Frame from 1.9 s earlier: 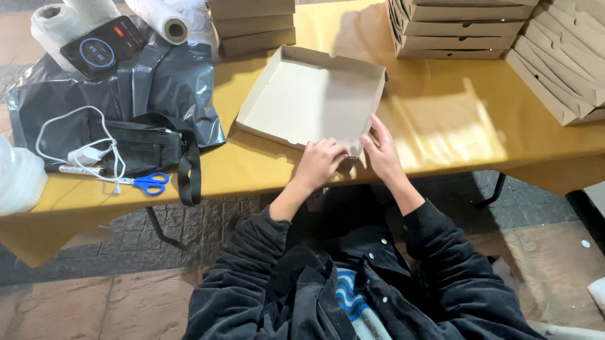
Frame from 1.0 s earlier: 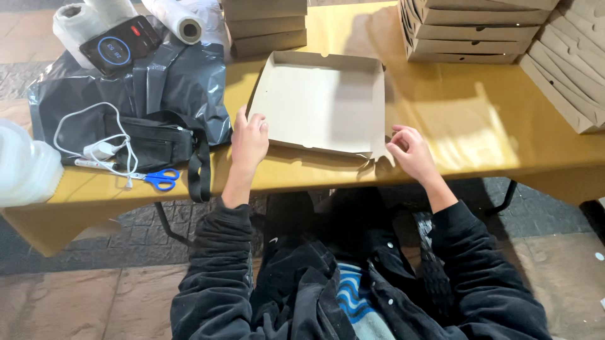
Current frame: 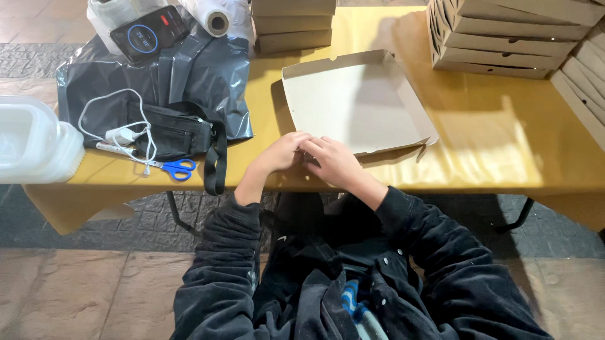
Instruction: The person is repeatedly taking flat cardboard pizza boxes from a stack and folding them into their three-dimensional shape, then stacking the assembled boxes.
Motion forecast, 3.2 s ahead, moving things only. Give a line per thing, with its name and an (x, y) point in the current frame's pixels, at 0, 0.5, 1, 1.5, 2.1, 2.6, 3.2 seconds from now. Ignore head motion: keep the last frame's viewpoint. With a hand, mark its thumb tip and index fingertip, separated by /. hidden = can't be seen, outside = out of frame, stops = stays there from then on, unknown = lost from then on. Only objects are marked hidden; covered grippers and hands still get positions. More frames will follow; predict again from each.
brown cardboard pizza box tray: (355, 106) (359, 111) (361, 116) (355, 113) (357, 114) (354, 121) (353, 123)
left hand: (301, 151)/(310, 148) (307, 137)/(314, 136) (279, 138)/(293, 141) (283, 145)/(293, 150) (292, 141)/(298, 149) (300, 143)/(300, 135) (312, 142)/(306, 130)
right hand: (307, 166)/(303, 150) (326, 177)/(322, 167) (397, 189)/(387, 182) (425, 167)/(414, 158) (348, 174)/(340, 160) (353, 185)/(347, 180) (386, 168)/(383, 150)

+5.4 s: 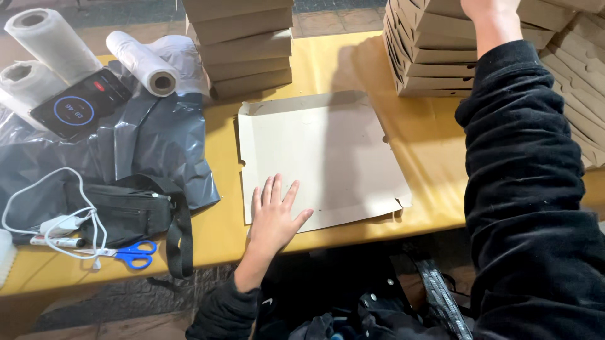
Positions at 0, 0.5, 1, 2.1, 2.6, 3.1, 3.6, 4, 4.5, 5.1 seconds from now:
brown cardboard pizza box tray: (320, 159) (318, 162) (315, 162) (316, 216) stops
brown cardboard pizza box tray: hidden hidden (456, 43) (313, 158) (311, 163) (307, 162) stops
left hand: (312, 210)/(296, 185) (310, 210)/(295, 185) (303, 206)/(292, 181) (266, 221)/(253, 206) (268, 221)/(266, 205) (372, 202)/(372, 194) (369, 194)/(370, 186) (289, 190)/(294, 184) (242, 200)/(250, 204) (251, 199)/(250, 201)

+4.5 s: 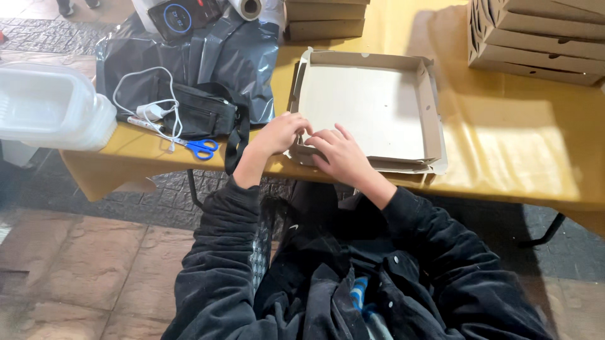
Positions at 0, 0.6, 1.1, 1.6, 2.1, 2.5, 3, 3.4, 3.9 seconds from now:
brown cardboard pizza box tray: (365, 110) (365, 109) (364, 109) (367, 110) (363, 119) (382, 115) (373, 109) stops
left hand: (298, 130)/(304, 135) (305, 132)/(303, 134) (309, 135)/(302, 134) (310, 119)/(307, 121) (279, 104)/(294, 100) (294, 127)/(297, 120) (314, 156)/(312, 155) (310, 146)/(314, 150) (322, 147)/(320, 147)
right hand: (313, 157)/(309, 143) (305, 150)/(309, 148) (309, 149)/(306, 144) (311, 156)/(307, 155) (343, 180)/(338, 180) (421, 177)/(417, 174) (455, 152)/(450, 146) (459, 143)/(440, 126) (328, 161)/(324, 151)

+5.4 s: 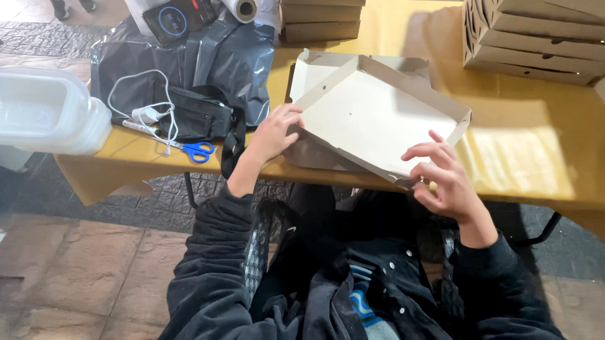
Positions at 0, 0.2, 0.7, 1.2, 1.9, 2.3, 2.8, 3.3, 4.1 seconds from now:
brown cardboard pizza box tray: (378, 119) (377, 114) (365, 107) (366, 108) (368, 110) (368, 109) (371, 112) (379, 124) (369, 110)
left hand: (295, 134)/(298, 129) (297, 150)/(305, 142) (290, 150)/(306, 154) (301, 139)/(306, 148) (309, 141)/(312, 143) (310, 145)/(314, 150) (313, 152)/(319, 153) (295, 123)/(310, 124) (322, 150)/(320, 147)
right hand: (413, 183)/(413, 183) (449, 169)/(444, 170) (444, 158)/(442, 153) (354, 162)/(344, 152) (313, 155)/(312, 152) (316, 158)/(313, 154) (321, 165)/(319, 163) (359, 187)/(351, 187) (442, 153)/(434, 155)

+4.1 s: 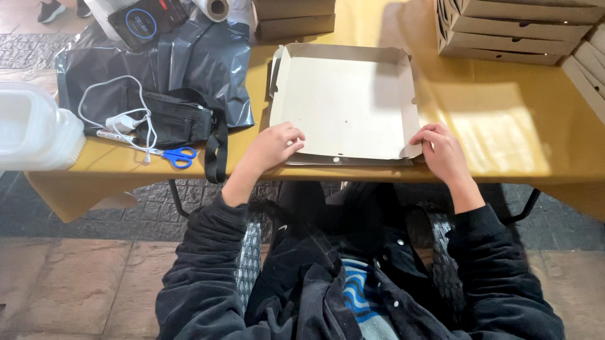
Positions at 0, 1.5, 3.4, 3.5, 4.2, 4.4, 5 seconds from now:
brown cardboard pizza box tray: hidden hidden hidden hidden (417, 7) (360, 55) (337, 107)
left hand: (304, 148)/(302, 145) (332, 160)/(328, 136) (487, 176)/(497, 153) (479, 169)/(486, 150) (404, 167)/(407, 149) (401, 175)/(410, 160) (401, 148)/(407, 137)
right hand: (422, 142)/(414, 144) (413, 161)/(424, 131) outside outside (489, 87)/(502, 84) (429, 119)/(436, 114) (401, 158)/(407, 152)

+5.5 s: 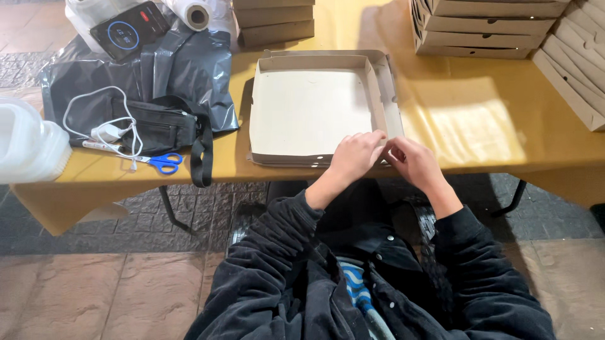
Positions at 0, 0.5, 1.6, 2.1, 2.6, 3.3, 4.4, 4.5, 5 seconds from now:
brown cardboard pizza box tray: (316, 110) (319, 109) (321, 110) (322, 109) (325, 110) (321, 116) (329, 105) stops
left hand: (383, 147)/(385, 134) (370, 144)/(371, 134) (256, 146)/(266, 150) (265, 144)/(269, 148) (270, 144)/(276, 147) (258, 128)/(270, 124) (258, 137)/(265, 148) (262, 136)/(268, 149) (270, 138)/(280, 136)
right hand: (384, 157)/(386, 149) (395, 155)/(394, 148) (280, 165)/(280, 156) (272, 165)/(278, 159) (271, 165)/(275, 159) (279, 176)/(280, 177) (408, 143)/(405, 137) (406, 144)/(402, 138) (331, 153)/(327, 145)

